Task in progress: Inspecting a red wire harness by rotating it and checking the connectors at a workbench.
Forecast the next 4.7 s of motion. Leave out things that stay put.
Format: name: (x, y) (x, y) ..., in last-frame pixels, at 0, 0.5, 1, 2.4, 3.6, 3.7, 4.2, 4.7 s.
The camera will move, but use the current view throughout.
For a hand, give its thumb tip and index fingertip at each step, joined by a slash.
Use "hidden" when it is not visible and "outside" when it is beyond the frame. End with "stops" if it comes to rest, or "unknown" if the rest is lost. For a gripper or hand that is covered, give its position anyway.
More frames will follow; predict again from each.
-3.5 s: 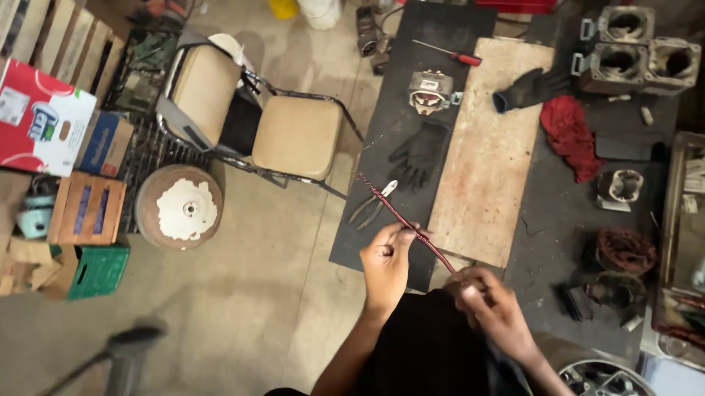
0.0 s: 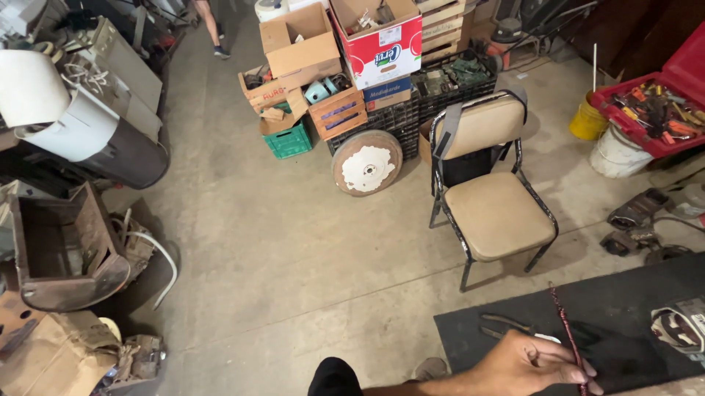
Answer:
twisted red copper wire bundle: (580, 369) (543, 348) (498, 324) (292, 310) (288, 233) (291, 234) (288, 231) (290, 238)
left hand: (583, 378)/(593, 372) (547, 340)/(554, 339) (508, 302)/(511, 306) (284, 296)/(291, 307) (279, 220)/(282, 231) stops

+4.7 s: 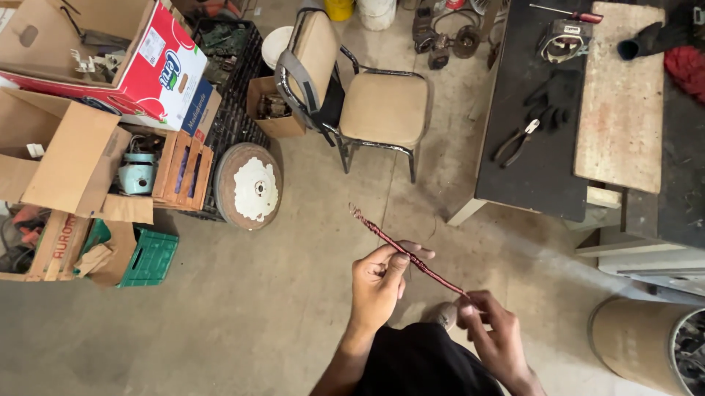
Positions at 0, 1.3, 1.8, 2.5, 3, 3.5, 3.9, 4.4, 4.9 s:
twisted red copper wire bundle: (412, 257) (421, 254) (421, 253) (419, 246) (425, 250) (425, 249) (429, 257) (427, 255) (428, 262)
left hand: (407, 252)/(420, 254) (415, 250)/(432, 253) (414, 245)/(427, 249) (414, 242)/(433, 245) (417, 241)/(433, 247) (417, 246)/(435, 251) (417, 249)/(437, 253) (421, 250)/(436, 255) (417, 251)/(433, 258)
right hand: (463, 307)/(460, 306) (474, 298)/(488, 333) (481, 304)/(472, 305) (471, 294)/(486, 323) (478, 293)/(490, 329) (480, 290)/(490, 329) (483, 301)/(507, 338) (483, 300)/(473, 339) (481, 306)/(472, 335)

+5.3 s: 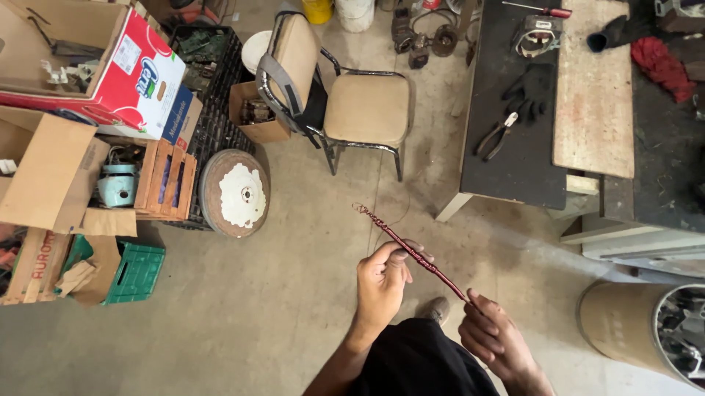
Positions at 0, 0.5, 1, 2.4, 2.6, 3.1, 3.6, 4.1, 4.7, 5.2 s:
left hand: (401, 248)/(419, 252) (401, 245)/(417, 249) (396, 239)/(408, 240) (398, 240)/(412, 232) (401, 241)/(413, 244) (402, 241)/(405, 240) (410, 245)/(417, 236) (407, 244)/(420, 244) (406, 243)/(420, 246) (410, 234)/(416, 238)
right hand: (471, 292)/(493, 329) (468, 300)/(480, 324) (447, 324)/(458, 299) (478, 296)/(474, 290) (459, 307)/(453, 301) (446, 317)/(455, 294) (460, 300)/(459, 288) (458, 311)/(444, 313) (467, 298)/(460, 318) (471, 284)/(481, 320)

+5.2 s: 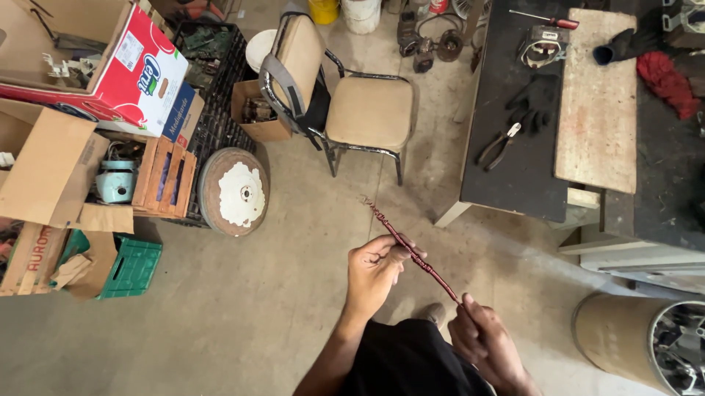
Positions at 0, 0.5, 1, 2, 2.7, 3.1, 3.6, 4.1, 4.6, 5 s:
twisted red copper wire bundle: (415, 256) (420, 239) (426, 238) (409, 266) (416, 263) (420, 257) (425, 263) (420, 273) (409, 274) (407, 264)
left hand: (407, 247)/(413, 251) (414, 232)/(411, 231) (415, 226)/(418, 232) (409, 258)/(400, 257) (415, 259)/(407, 254) (412, 250)/(418, 251) (414, 257)/(431, 241) (408, 266)/(418, 259) (395, 263)/(408, 261) (393, 255)/(404, 254)
right hand: (467, 297)/(476, 334) (473, 289)/(456, 309) (490, 270)/(489, 306) (445, 316)/(440, 342) (466, 303)/(483, 337) (475, 304)/(464, 326) (482, 296)/(506, 335) (477, 303)/(490, 346) (467, 309)/(486, 352) (469, 314)/(451, 338)

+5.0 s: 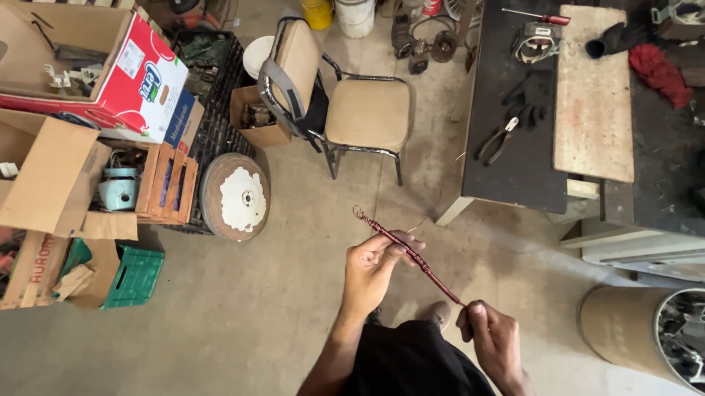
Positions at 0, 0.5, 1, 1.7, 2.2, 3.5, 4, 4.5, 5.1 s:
twisted red copper wire bundle: (414, 255) (412, 252) (419, 252) (420, 249) (436, 249) (442, 221) (422, 207) (389, 192) (411, 132)
left hand: (402, 244)/(412, 244) (399, 237)/(406, 236) (407, 239)/(412, 237) (409, 234)/(413, 234) (424, 234)/(426, 231) (432, 200)/(436, 201) (411, 185)/(415, 187) (376, 167)/(382, 170) (398, 110)/(403, 114)
right hand: (477, 303)/(459, 328) (458, 311)/(457, 300) (468, 294)/(486, 327) (465, 304)/(462, 308) (491, 284)/(493, 325) (486, 267)/(488, 292) (465, 258)/(465, 288) (429, 255)/(418, 261) (456, 180)/(453, 216)

